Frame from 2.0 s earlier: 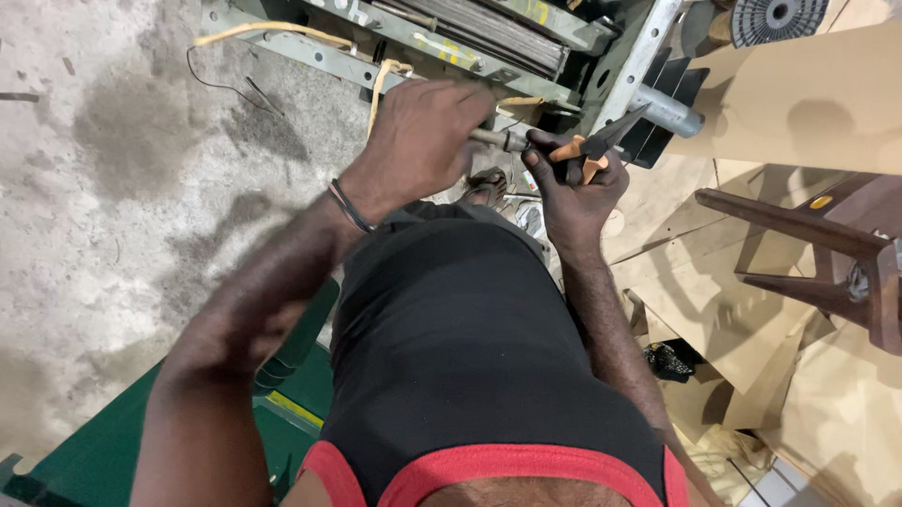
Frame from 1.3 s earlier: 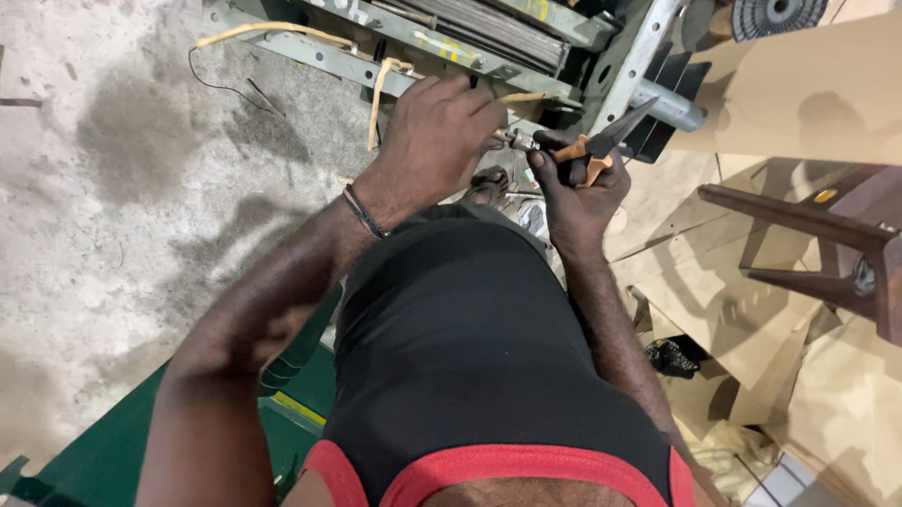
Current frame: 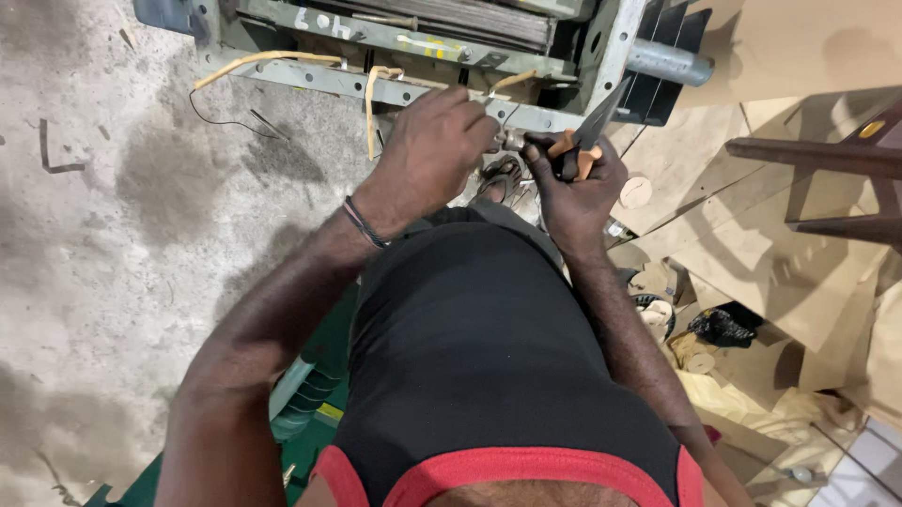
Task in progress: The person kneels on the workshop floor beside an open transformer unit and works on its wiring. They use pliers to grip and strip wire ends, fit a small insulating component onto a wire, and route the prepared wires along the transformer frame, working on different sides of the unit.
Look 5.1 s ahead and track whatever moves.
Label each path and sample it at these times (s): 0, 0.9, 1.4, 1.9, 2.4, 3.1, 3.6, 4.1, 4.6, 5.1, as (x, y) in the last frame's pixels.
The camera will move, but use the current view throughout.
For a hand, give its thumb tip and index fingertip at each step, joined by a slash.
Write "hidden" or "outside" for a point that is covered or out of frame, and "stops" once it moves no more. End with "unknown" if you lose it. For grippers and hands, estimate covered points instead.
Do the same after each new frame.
orange-handled scissors: (588, 134) (571, 163) (548, 172) (575, 178) (548, 170) (546, 148) (580, 165) (543, 151) (529, 164) (553, 184)
threaded metal terminal bolt: (507, 141) (509, 125) (520, 136) (533, 124) (526, 123) (526, 111) (536, 108) (520, 116) (501, 142) hidden
thin lead wire with paper sleeve: (499, 86) (511, 86) (519, 91) (527, 89) (527, 96) hidden hidden hidden hidden hidden
left hand: (487, 135)/(487, 130) (496, 137)/(501, 118) (507, 145)/(504, 139) (509, 133)/(534, 109) (522, 134)/(519, 124) (517, 124)/(509, 97) (504, 119)/(520, 102) (512, 127)/(511, 114) (498, 139)/(480, 166) (490, 149)/(495, 148)
right hand: (529, 148)/(544, 138) (562, 181)/(563, 166) (543, 196)/(548, 182) (563, 209)/(563, 204) (533, 191)/(532, 181) (532, 159)/(546, 151) (565, 190)/(582, 160) (526, 172)/(552, 128) (529, 178)/(540, 149) (557, 211)/(557, 184)

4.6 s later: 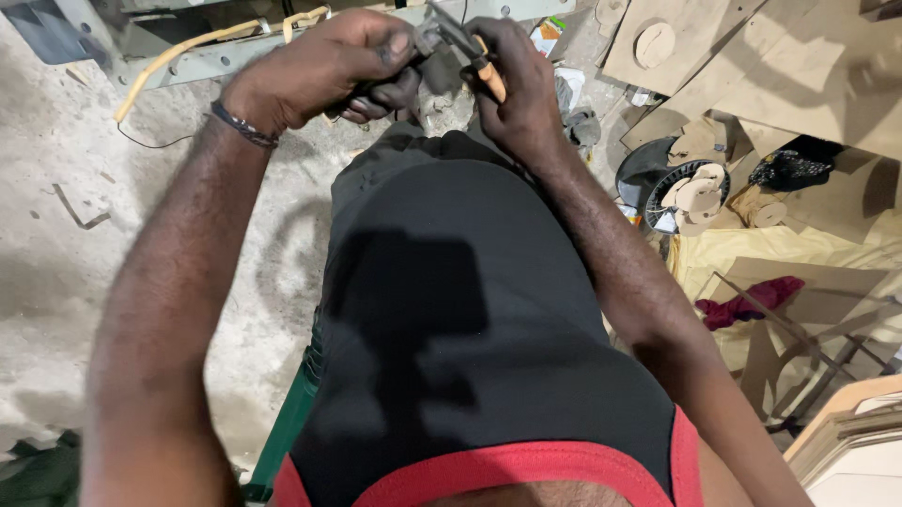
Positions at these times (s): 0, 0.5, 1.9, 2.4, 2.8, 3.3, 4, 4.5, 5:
orange-handled scissors: (474, 55) (512, 68) (471, 53) (453, 74) (472, 75) (492, 79) (594, 198) hidden hidden
threaded metal terminal bolt: (423, 41) hidden (424, 24) (404, 59) (426, 58) (430, 63) (509, 75) (590, 52) (608, 37)
left hand: (415, 39)/(412, 80) (422, 54)/(428, 49) (419, 49)/(415, 25) (397, 67)/(391, 93) (410, 87)/(410, 58) (425, 72)/(426, 46) (527, 32)/outside (579, 32)/outside (577, 8)/outside
right hand: (483, 72)/(477, 30) (527, 101)/(516, 67) (453, 78)/(465, 59) (443, 92)/(473, 70) (486, 94)/(490, 65) (500, 111)/(510, 77) (582, 200)/(589, 185) (560, 185)/(571, 163) (606, 80)/(625, 60)

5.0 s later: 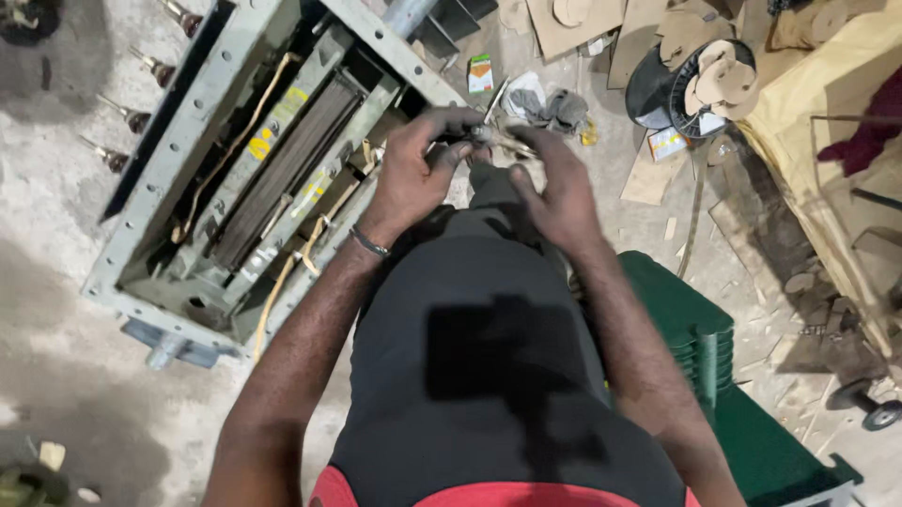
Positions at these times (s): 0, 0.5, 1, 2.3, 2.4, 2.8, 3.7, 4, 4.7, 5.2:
threaded metal terminal bolt: (503, 141) (489, 162) (495, 168) (477, 171) (471, 175) (447, 192) (441, 198) (432, 202) hidden hidden
left hand: (468, 146)/(476, 121) (467, 158)/(479, 142) (474, 174)/(483, 162) (464, 174)/(478, 161) (461, 175)/(477, 159) (461, 165)/(476, 151) (457, 168)/(464, 161) (449, 171)/(462, 159) (446, 173)/(461, 160) (449, 160)/(460, 151)
right hand: (526, 160)/(529, 137) (501, 176)/(503, 181) (493, 178)/(507, 176) (489, 166)/(487, 166) (487, 170)/(494, 160) (486, 151)/(479, 155) (468, 156)/(461, 170) (469, 163)/(475, 162) (466, 165)/(478, 166) (465, 146)/(464, 150)

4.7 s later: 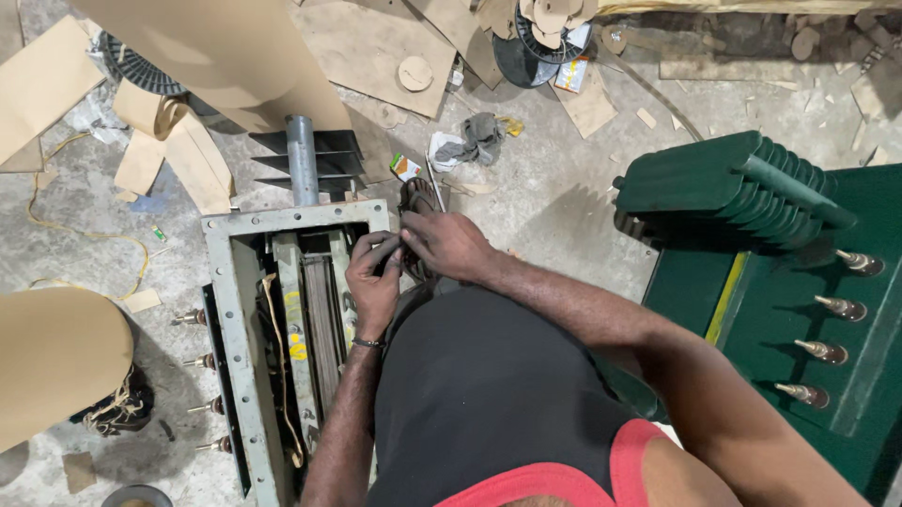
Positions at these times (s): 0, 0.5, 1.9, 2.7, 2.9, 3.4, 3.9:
right hand: (403, 234)/(412, 227) (398, 223)/(403, 226) (400, 220)/(409, 230) (396, 228)/(404, 236) (393, 222)/(401, 236) (388, 221)/(398, 236) (387, 216)/(394, 232)

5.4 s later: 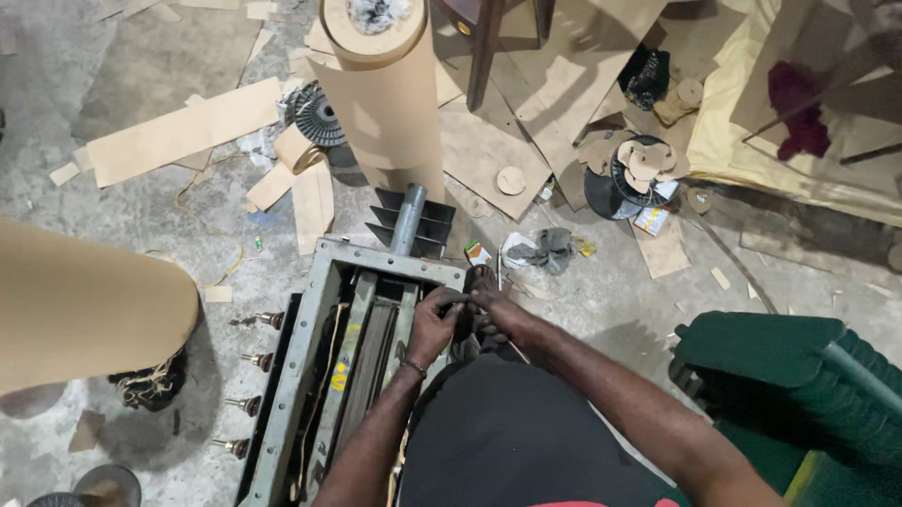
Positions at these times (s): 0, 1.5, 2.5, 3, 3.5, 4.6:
right hand: (464, 303)/(468, 294) (483, 288)/(481, 303) unknown

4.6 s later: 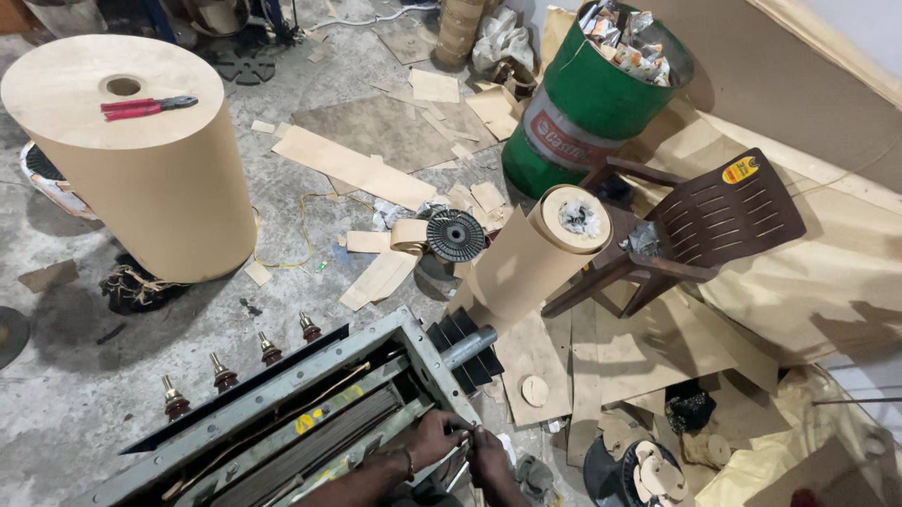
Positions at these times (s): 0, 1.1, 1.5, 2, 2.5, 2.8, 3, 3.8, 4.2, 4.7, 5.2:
threaded metal terminal bolt: (458, 465) (457, 473) (460, 474) (455, 468) (448, 467) (440, 474) hidden hidden hidden (437, 462) (431, 472)
left hand: (468, 433)/(473, 428) (460, 446)/(463, 439) (460, 434)/(463, 429) (462, 438)/(467, 434) (465, 436)/(470, 430) (458, 442)/(460, 435) (456, 427)/(452, 431) (451, 416)/(455, 404) (451, 426)/(454, 421) (453, 429)/(456, 428) (446, 432)/(452, 423)
right hand: (479, 423)/(468, 436) (472, 433)/(469, 451) (469, 433)/(469, 437) (471, 432)/(471, 441) (476, 431)/(469, 448) (469, 432)/(466, 447) (449, 413)/(446, 427) (445, 403)/(442, 418) (458, 417)/(459, 432) (462, 423)/(461, 438) (453, 421)/(450, 439)

